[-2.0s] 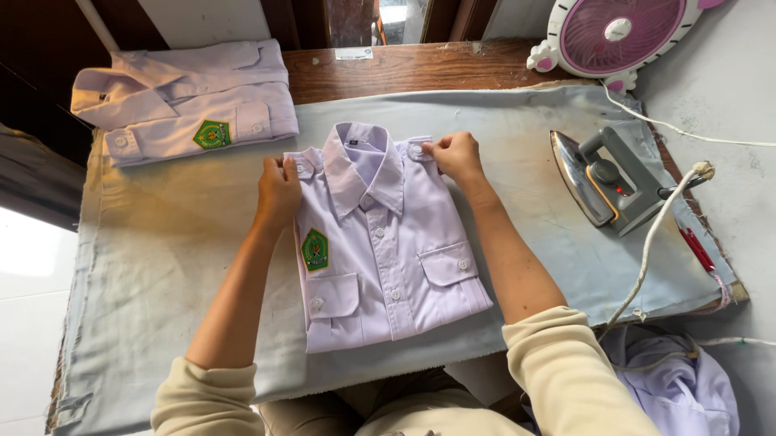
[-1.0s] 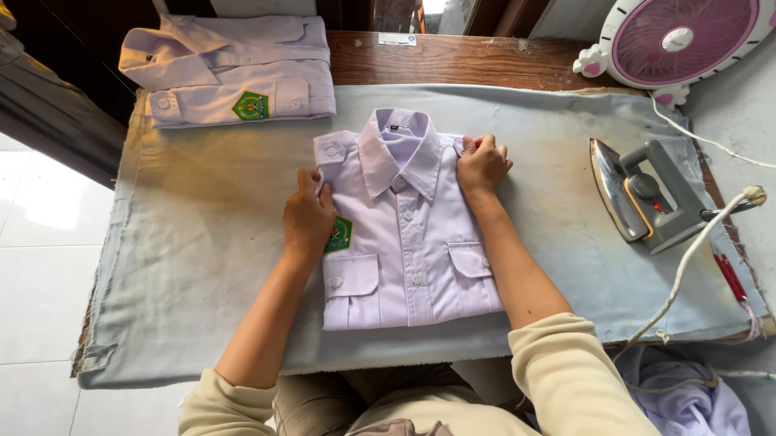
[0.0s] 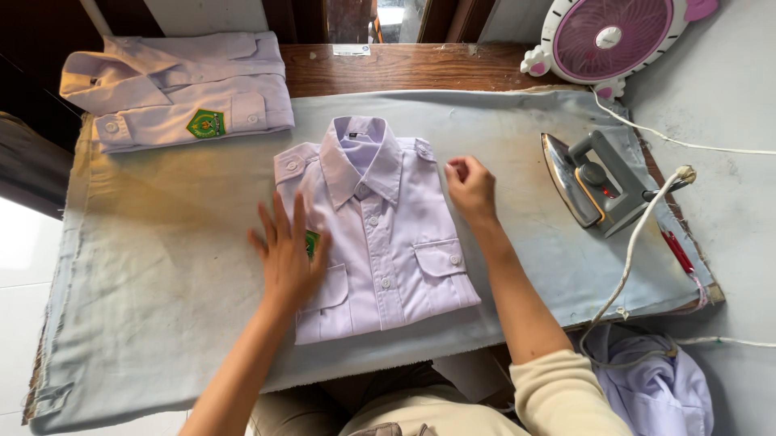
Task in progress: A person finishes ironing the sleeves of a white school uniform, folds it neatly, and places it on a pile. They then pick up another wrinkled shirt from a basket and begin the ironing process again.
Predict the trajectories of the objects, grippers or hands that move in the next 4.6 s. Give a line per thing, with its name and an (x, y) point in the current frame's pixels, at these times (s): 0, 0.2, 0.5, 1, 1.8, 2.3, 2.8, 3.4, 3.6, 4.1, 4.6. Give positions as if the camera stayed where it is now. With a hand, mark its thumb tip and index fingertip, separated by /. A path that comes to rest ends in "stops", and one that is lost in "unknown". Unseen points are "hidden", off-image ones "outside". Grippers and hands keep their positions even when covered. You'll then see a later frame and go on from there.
folded white uniform shirt with green badge: (373, 236) (373, 236) (373, 236) (389, 242) (381, 254) (380, 249) (380, 244) (386, 244) (389, 244) (379, 244) (382, 248)
grey electric iron: (597, 182) (597, 182) (597, 182) (597, 182) (597, 182) (597, 182) (597, 182) (597, 182) (594, 182) (494, 232) (344, 267)
left hand: (334, 246)/(305, 204) (346, 328)/(343, 286) (332, 341)/(302, 309) (363, 349)/(349, 339) (396, 225)/(392, 192) (336, 157)/(323, 165) (320, 167)/(308, 157) (314, 266)/(303, 257) (354, 341)/(346, 351) (350, 357)/(348, 359) (347, 359)/(344, 363)
right hand: (449, 173)/(454, 167) (428, 244)/(449, 206) (442, 273)/(467, 246) (457, 247)/(486, 250) (350, 136)/(359, 128) (378, 140)/(386, 145) (375, 143)/(389, 132) (498, 144)/(510, 123) (578, 143)/(609, 141) (474, 193)/(513, 188) (302, 223)/(330, 211)

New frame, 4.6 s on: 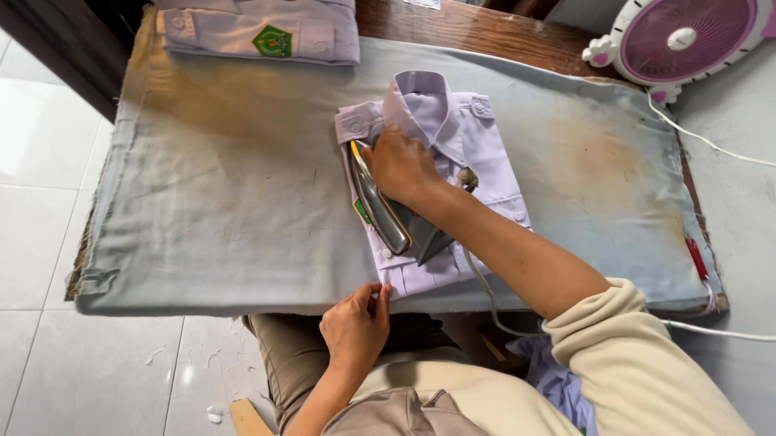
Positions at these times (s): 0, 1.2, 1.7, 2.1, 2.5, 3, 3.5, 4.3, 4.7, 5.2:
grey electric iron: (398, 203) (464, 141) (502, 172) (428, 239) (529, 243) (588, 185) stops
left hand: (386, 291)/(380, 295) (431, 164)/(404, 127) (413, 107)/(397, 102) (406, 99)/(393, 109) (404, 95)/(402, 89) (406, 96)/(399, 92) (402, 79)/(386, 93) (389, 77)/(374, 107) (395, 86)/(379, 87) (423, 119)/(413, 119)
right hand: (362, 153)/(389, 148) (445, 93)/(469, 94) (480, 128)/(513, 135) (391, 223)/(420, 219) (501, 206)/(532, 212) (578, 148)/(602, 158) (447, 89)/(442, 85) (438, 85)/(445, 102) (455, 86)/(459, 80) (469, 217)/(464, 190)

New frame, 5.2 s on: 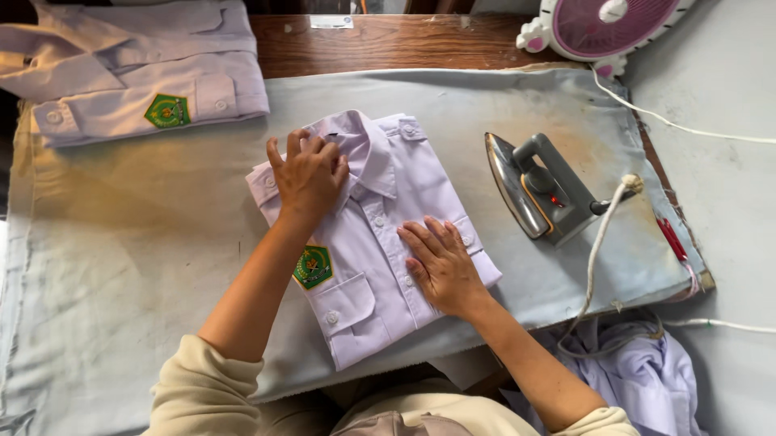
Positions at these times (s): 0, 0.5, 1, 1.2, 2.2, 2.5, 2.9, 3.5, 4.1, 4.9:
grey electric iron: (540, 188) (540, 188) (540, 188) (540, 188) (533, 189) (458, 265) (360, 343) (454, 228) (581, 210) (581, 210)
left hand: (346, 164)/(337, 166) (355, 159)/(353, 149) (332, 135)/(306, 135) (342, 142)/(322, 141) (263, 176)/(249, 177) (261, 179)/(245, 187) (258, 176)/(249, 182) (320, 221)/(287, 190) (265, 186)/(263, 191) (261, 187)/(264, 186)
right hand: (408, 267)/(399, 236) (403, 265)/(392, 226) (353, 198)/(357, 158) (347, 202)/(343, 164) (531, 163)/(555, 174) (461, 249)/(489, 248) (375, 328)/(372, 337) (462, 201)/(488, 202) (490, 152)/(499, 152) (414, 123)/(414, 137)

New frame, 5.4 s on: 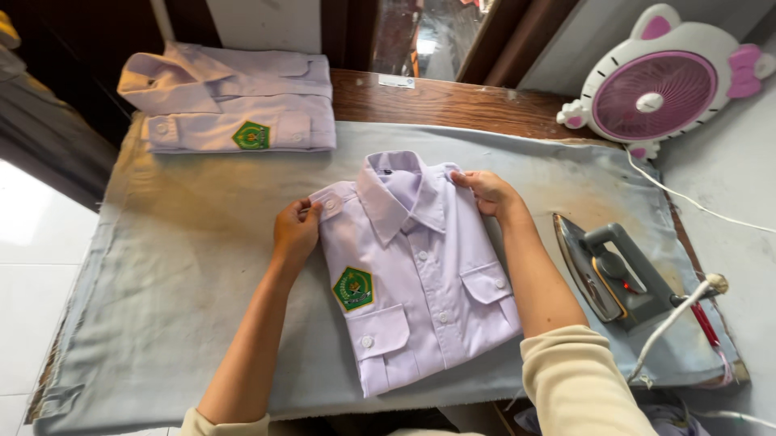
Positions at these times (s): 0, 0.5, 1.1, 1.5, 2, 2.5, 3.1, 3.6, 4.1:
grey electric iron: (610, 274) (610, 274) (610, 274) (610, 274) (609, 271) (538, 248) (495, 205) (569, 285) (546, 325)
left hand: (322, 208)/(322, 206) (394, 232)/(371, 194) (450, 225)/(455, 192) (446, 236)/(441, 203) (448, 189)/(439, 188) (443, 184)/(438, 182) (443, 186)/(438, 184) (441, 186)/(436, 182) (452, 178)/(447, 162)
right hand: (450, 179)/(448, 185) (457, 177)/(466, 188) (467, 187)/(472, 190) (478, 283)/(485, 252) (597, 234)/(621, 237) (526, 210)/(549, 219) (481, 176)/(506, 180) (546, 250)/(572, 262) (521, 300)/(548, 303)

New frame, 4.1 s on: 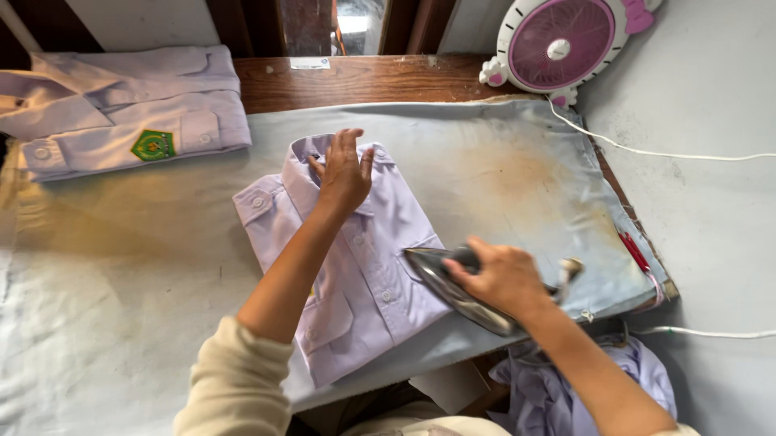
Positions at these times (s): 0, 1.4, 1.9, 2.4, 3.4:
folded white uniform shirt with green badge: (349, 257) (346, 237) (80, 76) (107, 116) (119, 105)
grey electric iron: (473, 288) (511, 239) stops
left hand: (369, 159)/(362, 144) (281, 194)/(283, 175) outside outside outside
right hand: (447, 269)/(476, 266) (440, 91)/(442, 90) outside (15, 50)/(1, 21) (226, 72)/(244, 76)

